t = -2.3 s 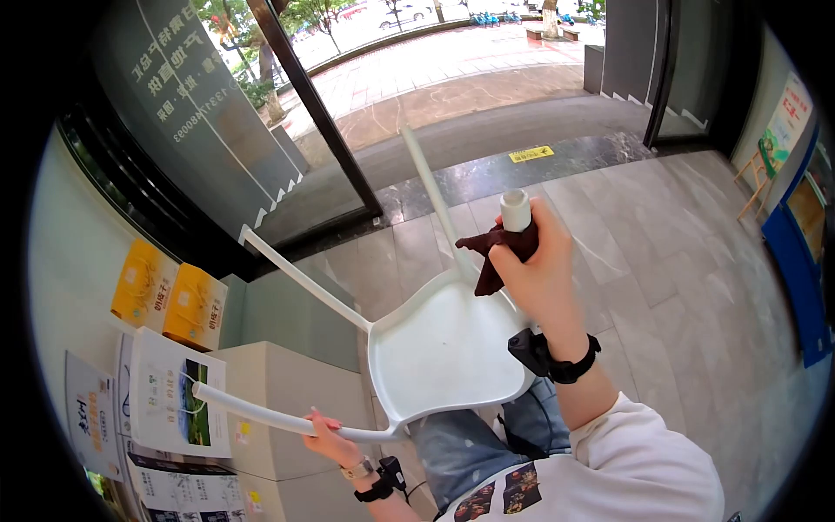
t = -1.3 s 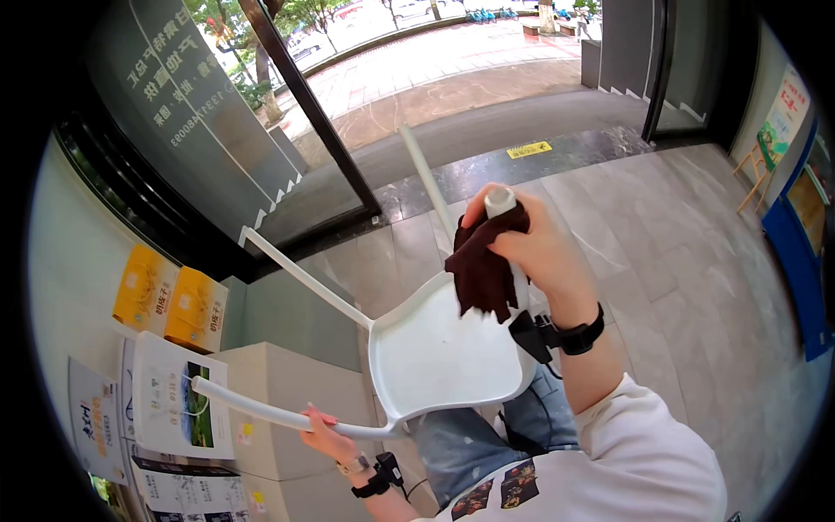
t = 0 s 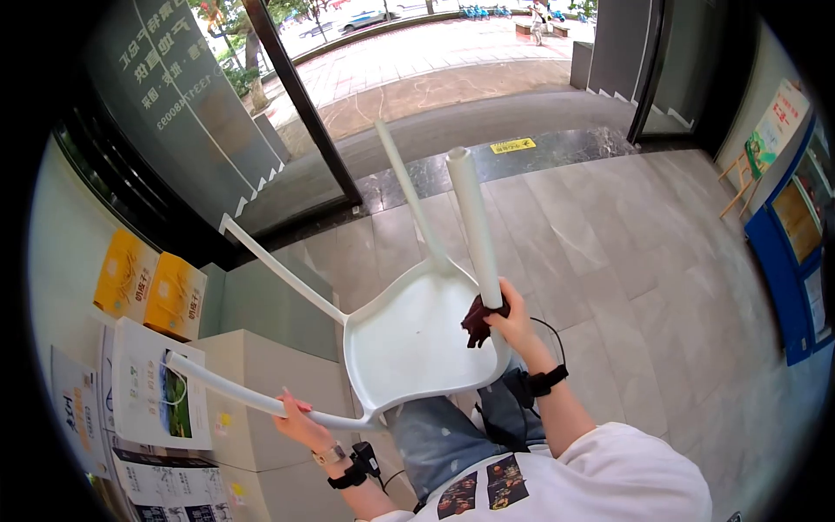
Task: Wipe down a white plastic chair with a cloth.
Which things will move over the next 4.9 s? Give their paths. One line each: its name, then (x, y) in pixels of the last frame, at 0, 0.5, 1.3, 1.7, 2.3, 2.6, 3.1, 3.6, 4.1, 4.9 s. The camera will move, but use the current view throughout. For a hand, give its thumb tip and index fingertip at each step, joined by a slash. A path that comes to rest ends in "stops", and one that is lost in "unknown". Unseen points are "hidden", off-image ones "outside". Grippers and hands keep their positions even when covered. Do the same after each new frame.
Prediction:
white plastic chair: (417, 335) (411, 340) (393, 343) (391, 348) (391, 348) (393, 343) (396, 341) (394, 346) (391, 348) (378, 363)
dark brown cloth: (480, 318) (437, 235) (478, 341) (470, 310) (435, 210) (443, 237) (454, 276) (461, 307) (479, 347) (422, 237)
right hand: (483, 315)/(484, 287) (445, 210)/(434, 191) (491, 351)/(479, 331) (481, 321)/(471, 284) (453, 185)/(454, 118) (476, 168)/(456, 140) (475, 244)/(466, 197) (471, 295)/(458, 270) (488, 352)/(478, 332) (441, 204)/(427, 161)

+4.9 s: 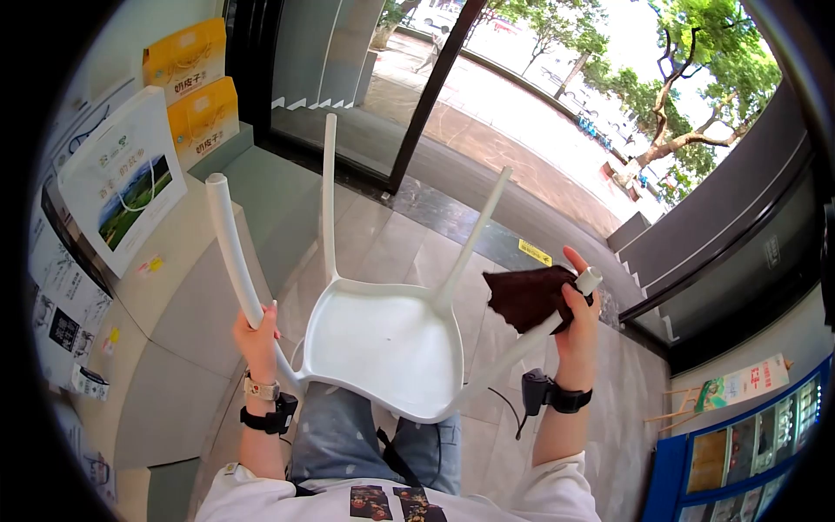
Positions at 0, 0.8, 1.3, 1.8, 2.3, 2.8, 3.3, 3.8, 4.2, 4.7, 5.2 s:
white plastic chair: (382, 347) (380, 346) (374, 347) (354, 352) (338, 351) (361, 361) (404, 317) (490, 323) (540, 358) (423, 336) (440, 352)
dark brown cloth: (528, 295) (447, 388) (445, 386) (429, 429) (279, 230) (295, 330) (474, 377) (567, 384) (572, 426) (560, 431) (572, 448)
left hand: (270, 305)/(267, 316) (272, 306)/(269, 316) (276, 307)/(271, 318) (306, 321)/(300, 328) (328, 354)/(319, 354) (346, 376)/(336, 357) (400, 397)/(398, 380) (438, 405)/(438, 383) (355, 390)/(342, 344) (267, 361)/(265, 366) (257, 357)/(262, 361)
right hand: (566, 289)/(569, 254) (447, 398)/(460, 381) (448, 396)/(460, 376) (438, 407)/(435, 395) (333, 251)/(335, 200) (376, 277)/(333, 260) (554, 348)/(485, 335) (585, 364)/(569, 344) (607, 426)/(595, 410) (617, 425)/(608, 420) (625, 436)/(616, 434)

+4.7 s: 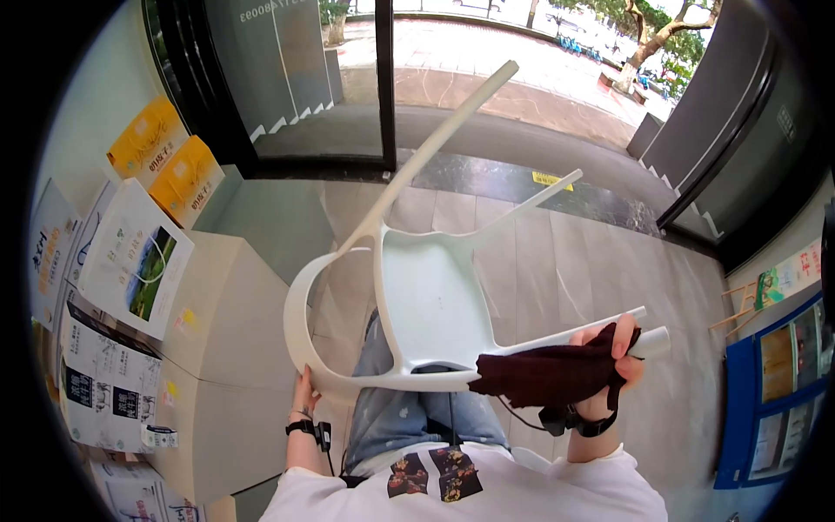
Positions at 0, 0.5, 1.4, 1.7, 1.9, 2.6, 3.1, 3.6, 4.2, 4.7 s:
white plastic chair: (420, 298) (439, 309) (465, 307) (454, 305) (451, 304) (486, 300) (499, 273) (519, 300) (495, 303) (525, 302)
dark brown cloth: (555, 373) (602, 385) (609, 406) (609, 379) (604, 344) (609, 333) (717, 368) (693, 374) (543, 310) (648, 316)
left hand: (305, 365)/(308, 370) (290, 364)/(299, 367) (301, 357)/(302, 356) (302, 349)/(306, 356) (305, 340)/(305, 355) (302, 328)/(306, 326) (323, 317)/(323, 316) (341, 325)/(336, 326) (331, 336)/(331, 335) (315, 338)/(313, 336)
right hand: (624, 358)/(616, 352) (661, 362)/(650, 361) (649, 392)/(642, 386) (651, 359)/(644, 355) (644, 321)/(637, 321) (658, 311)/(647, 319) (776, 340)/(759, 354) (733, 347)/(717, 355) (580, 272)/(575, 270) (690, 291)/(687, 282)

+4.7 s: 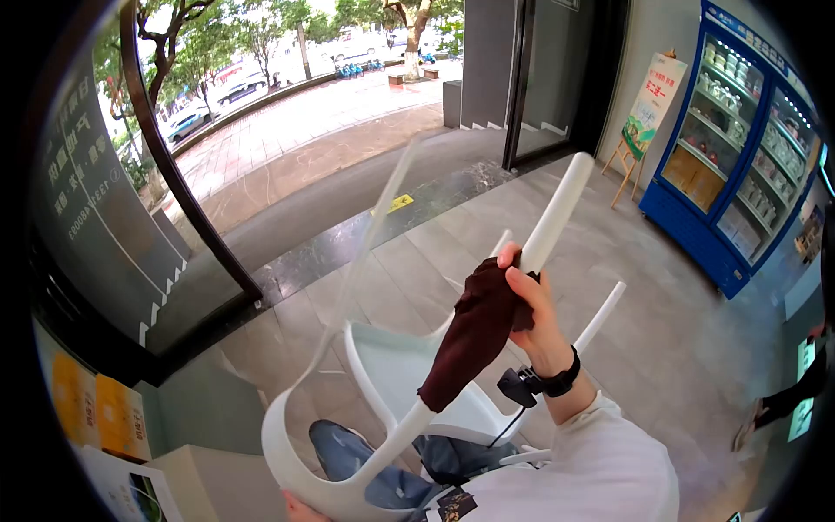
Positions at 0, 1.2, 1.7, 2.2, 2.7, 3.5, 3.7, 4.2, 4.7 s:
white plastic chair: (389, 372) (309, 446) (329, 438) (299, 418) (345, 410) (338, 437) (341, 437) (340, 420) (338, 415)
dark brown cloth: (478, 326) (539, 412) (594, 408) (489, 393) (481, 405) (297, 388) (281, 379) (389, 294) (386, 309)
left hand: (288, 493)/(289, 490) outside outside outside outside outside outside outside outside
right hand: (506, 271)/(500, 261) (609, 348)/(606, 352) (659, 342)/(653, 352) (518, 338)/(509, 342) (495, 383)/(493, 376) (286, 444)/(258, 395) (297, 416)/(273, 371) (351, 284)/(369, 286) (341, 322)/(355, 320)

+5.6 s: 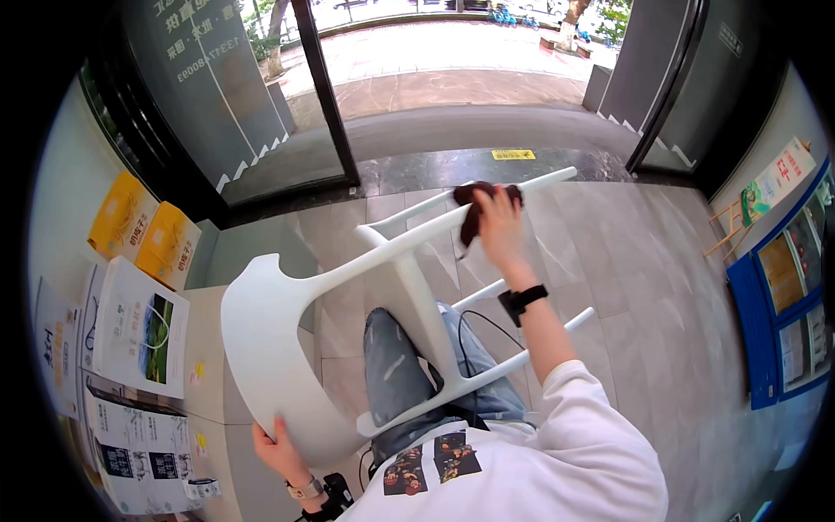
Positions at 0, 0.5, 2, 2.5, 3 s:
white plastic chair: (415, 307) (407, 305) (385, 318) (396, 308) (404, 300)
dark brown cloth: (480, 206) (553, 181) (428, 233) (478, 205) (526, 352)
left hand: (275, 417)/(269, 412) (277, 416)/(272, 412) (273, 408)/(271, 411) (269, 400)/(268, 401) (274, 376)/(270, 366)
right hand: (483, 216)/(481, 191) (545, 175)/(548, 167) (373, 238)/(388, 237) (535, 198)/(510, 199) (513, 296)/(508, 304)

